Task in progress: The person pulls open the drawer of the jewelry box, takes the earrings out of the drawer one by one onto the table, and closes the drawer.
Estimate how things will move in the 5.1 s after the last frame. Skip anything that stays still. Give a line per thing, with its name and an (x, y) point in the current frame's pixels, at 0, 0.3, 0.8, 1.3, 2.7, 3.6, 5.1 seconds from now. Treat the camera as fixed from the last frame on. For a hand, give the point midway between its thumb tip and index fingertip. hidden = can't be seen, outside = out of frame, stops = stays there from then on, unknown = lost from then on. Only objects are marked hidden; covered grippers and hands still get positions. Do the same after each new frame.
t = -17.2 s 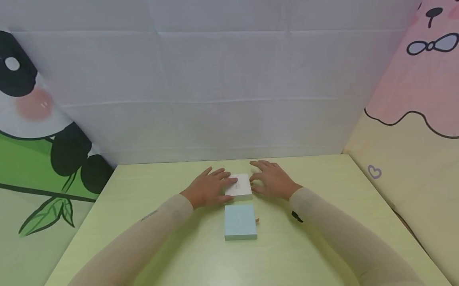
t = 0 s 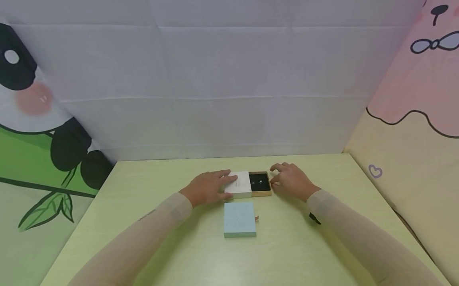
right hand: (265, 184) (265, 182) (264, 179) (263, 180) (257, 182) stops

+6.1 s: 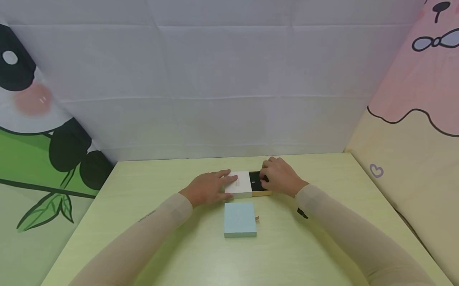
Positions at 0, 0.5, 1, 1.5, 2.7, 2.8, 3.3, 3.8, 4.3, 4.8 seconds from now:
small silver earring: (262, 180) (262, 179) (265, 176) (269, 176) (275, 177) (275, 177) (278, 178) stops
right hand: (257, 180) (257, 181) (260, 177) (263, 176) (269, 177) (270, 178) (272, 179) (274, 181) stops

